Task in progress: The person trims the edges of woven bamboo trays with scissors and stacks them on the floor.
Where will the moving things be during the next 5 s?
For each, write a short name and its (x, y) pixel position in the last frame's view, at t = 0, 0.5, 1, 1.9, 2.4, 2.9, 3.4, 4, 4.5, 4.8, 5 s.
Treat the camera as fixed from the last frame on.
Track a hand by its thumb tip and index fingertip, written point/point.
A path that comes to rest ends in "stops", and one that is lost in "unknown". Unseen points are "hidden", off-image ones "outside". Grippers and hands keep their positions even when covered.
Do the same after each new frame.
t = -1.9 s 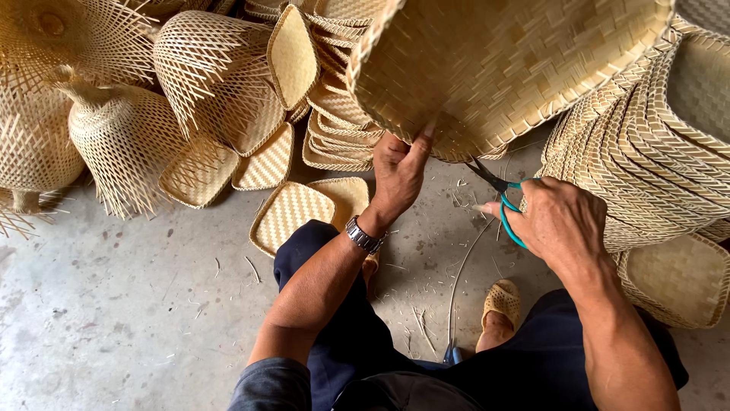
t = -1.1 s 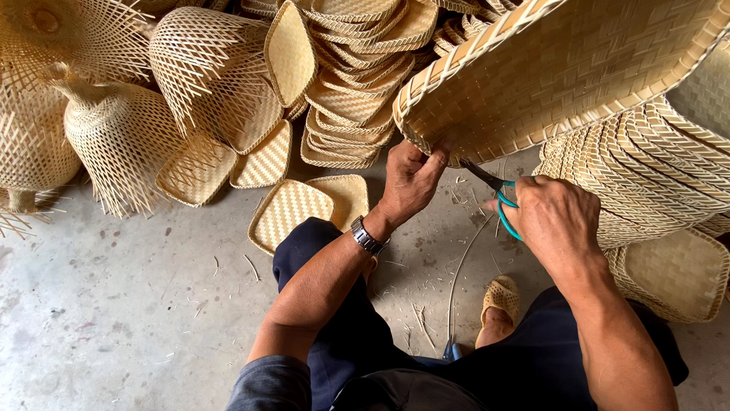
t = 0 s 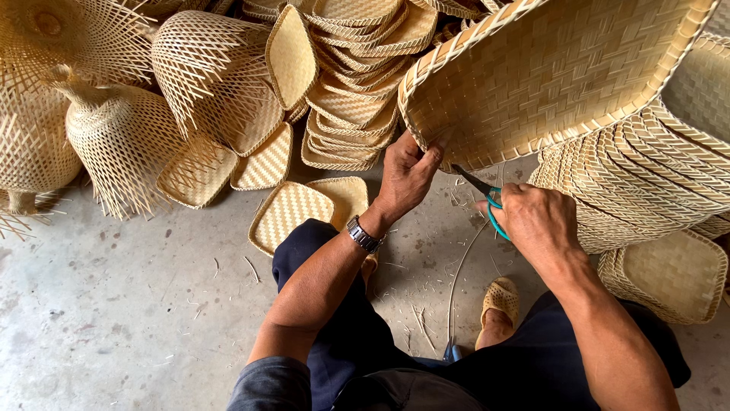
scissors with teal handles: (487, 193) (606, 154) (632, 211) (714, 206) (710, 195) (699, 191) (695, 177) outside (719, 200) (710, 201) (709, 203)
square woven bamboo tray: (553, 71) (483, 127) (502, 213) (559, 128) (530, 176) (564, 106) (536, 78) (548, 82) (565, 131) (591, 142) (601, 146)
left hand: (440, 146)/(445, 128) (416, 137)/(422, 131) (461, 155)/(460, 161) (468, 115)/(479, 108) (466, 108)/(475, 107) (475, 121)/(487, 118) (422, 107)/(439, 89) (424, 106)/(441, 92) (439, 117)/(455, 110) (455, 135)/(460, 115) (529, 365)/(581, 379)
right hand: (481, 211)/(518, 212) (570, 159)/(612, 169) (597, 205)/(633, 224) (698, 183)/(679, 197) (672, 193)/(660, 197) (675, 178)/(666, 187) (642, 173)/(642, 166) outside (665, 181)/(684, 179) (670, 185)/(673, 180) (675, 182)/(680, 183)

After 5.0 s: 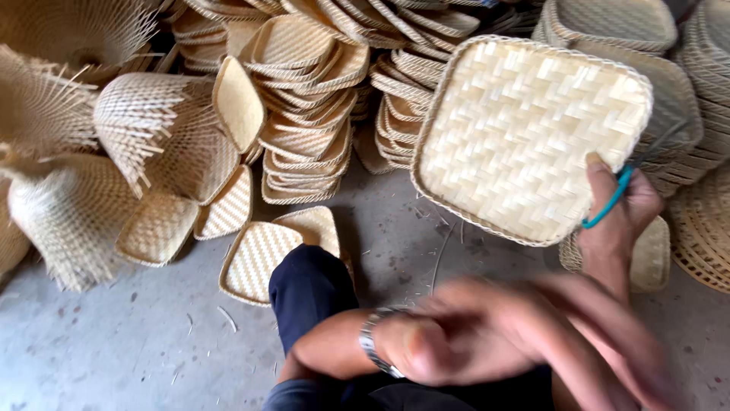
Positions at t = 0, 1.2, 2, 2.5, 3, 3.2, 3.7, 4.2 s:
scissors with teal handles: (625, 174) (636, 177) (636, 183) (674, 177) (677, 184) (664, 181) (650, 179) (569, 172)
square woven bamboo tray: (530, 139) (542, 142) (567, 96) (539, 95) (555, 126) (549, 125) (527, 142) (461, 141)
right hand: (595, 160)/(600, 160) (603, 170)/(606, 155) (610, 166)/(607, 161) (662, 163)/(634, 175) (666, 170)/(642, 148) (641, 174)/(625, 168) (614, 174)/(606, 176) (534, 186)/(579, 189)

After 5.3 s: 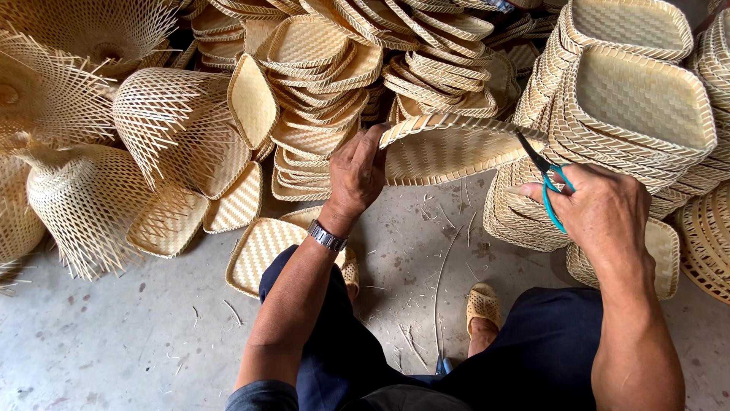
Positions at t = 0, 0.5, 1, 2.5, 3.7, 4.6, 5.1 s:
scissors with teal handles: (544, 170) (533, 170) (556, 162) (591, 152) (607, 156) (539, 177) (539, 175)
square woven bamboo tray: (456, 150) (441, 194) (455, 186) (468, 170) (478, 104) (443, 93) (445, 90)
left hand: (384, 144)/(387, 124) (406, 155)/(408, 143) (366, 133)/(348, 108) (381, 154)/(387, 146) (396, 172)/(387, 134) (363, 156)/(362, 140) (364, 157)/(363, 141)
right hand: (521, 191)/(564, 192) (508, 190)/(541, 175) (531, 156)/(539, 166) (564, 157)/(579, 143) (573, 146)/(574, 151) (532, 180)/(519, 197) (540, 181)/(520, 196)

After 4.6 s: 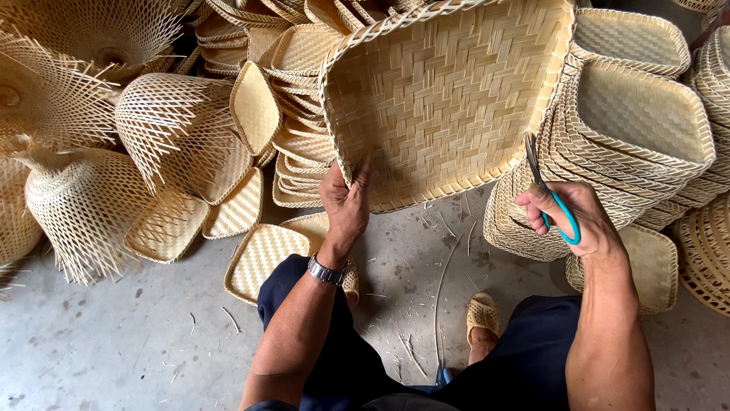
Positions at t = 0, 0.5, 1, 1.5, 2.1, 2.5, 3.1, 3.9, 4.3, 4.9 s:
scissors with teal handles: (542, 187) (541, 185) (539, 182) (524, 188) (583, 164) (615, 171) (542, 188) (584, 178) stops
square woven bamboo tray: (447, 103) (449, 100) (443, 100) (429, 97) (422, 109) (458, 143) (453, 146) (495, 114) (490, 111) (479, 120)
left hand: (367, 164)/(367, 148) (368, 165)/(367, 149) (363, 164)/(364, 151) (349, 161)/(347, 146) (355, 155)/(357, 155) (381, 168)/(387, 159) (378, 164)/(378, 161) (364, 156)/(376, 144) (364, 153)/(379, 145) (390, 156)/(385, 147)
right hand: (535, 190)/(521, 206) (542, 191)/(522, 205) (541, 190)/(522, 202) (513, 202)/(512, 212) (539, 174)/(553, 157) (567, 163)/(582, 162) (518, 183)/(535, 196) (562, 176)/(568, 182) (548, 170)/(563, 173) (545, 173)/(559, 171)

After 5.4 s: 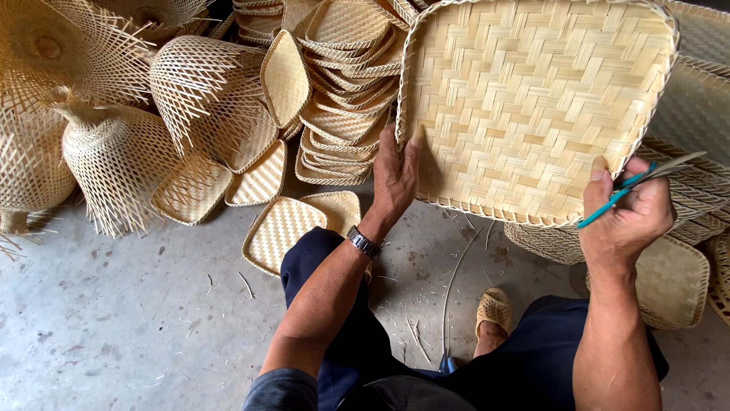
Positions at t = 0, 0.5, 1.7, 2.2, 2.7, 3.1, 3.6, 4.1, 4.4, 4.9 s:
scissors with teal handles: (636, 182) (627, 163) (647, 171) (631, 181) outside outside (697, 359) (654, 305) (636, 297) (638, 311)
square woven bamboo tray: (533, 108) (514, 94) (480, 81) (495, 88) (701, 162) outside (689, 307) (685, 284) (672, 280) (659, 285)
left hand: (424, 145)/(404, 126) (421, 139)/(407, 126) (407, 135)/(396, 118) (420, 138)/(411, 124) (543, 211)/(546, 159) (464, 227)/(463, 197) (443, 230)/(448, 208) (442, 240)/(449, 213) (449, 245)/(458, 215) (451, 247)/(459, 215)
right hand: (600, 171)/(613, 173) (576, 177)/(609, 143) (610, 168)/(618, 161) (595, 179)/(610, 177) outside outside (703, 341)/(682, 348) (669, 289)/(654, 293) (643, 279)/(635, 286) (643, 293)/(635, 297)

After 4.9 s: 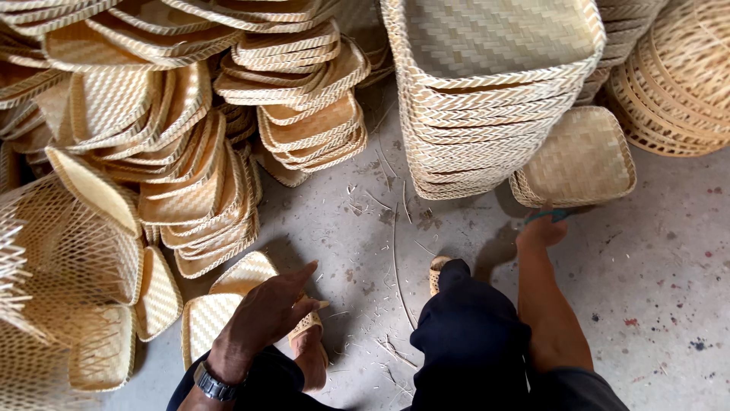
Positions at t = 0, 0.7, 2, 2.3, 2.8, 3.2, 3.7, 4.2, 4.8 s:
scissors with teal handles: (554, 215) (563, 262) (361, 286) (355, 287) (295, 185) (320, 191) (341, 181) (367, 168) (370, 183)
square woven bamboo tray with diagonal stripes: (210, 329) (210, 329) (196, 332) (190, 307) (129, 146) (225, 102) (243, 94) (273, 160) (273, 147)
left hand: (318, 306)/(314, 260) (146, 305)/(128, 290) (170, 390)/(178, 389) (155, 384)/(165, 382) (3, 326)/(14, 304) (59, 286)/(56, 257) (92, 287)/(89, 255) (78, 264)/(103, 244) (30, 323)/(102, 246)
right hand: (550, 195)/(546, 202) (523, 230)/(530, 226) (362, 301)/(370, 282) (358, 300)/(365, 283) (275, 221)/(285, 189) (290, 218)/(297, 204) (306, 200)/(324, 200) (321, 188)/(340, 165) (334, 184)/(337, 195)

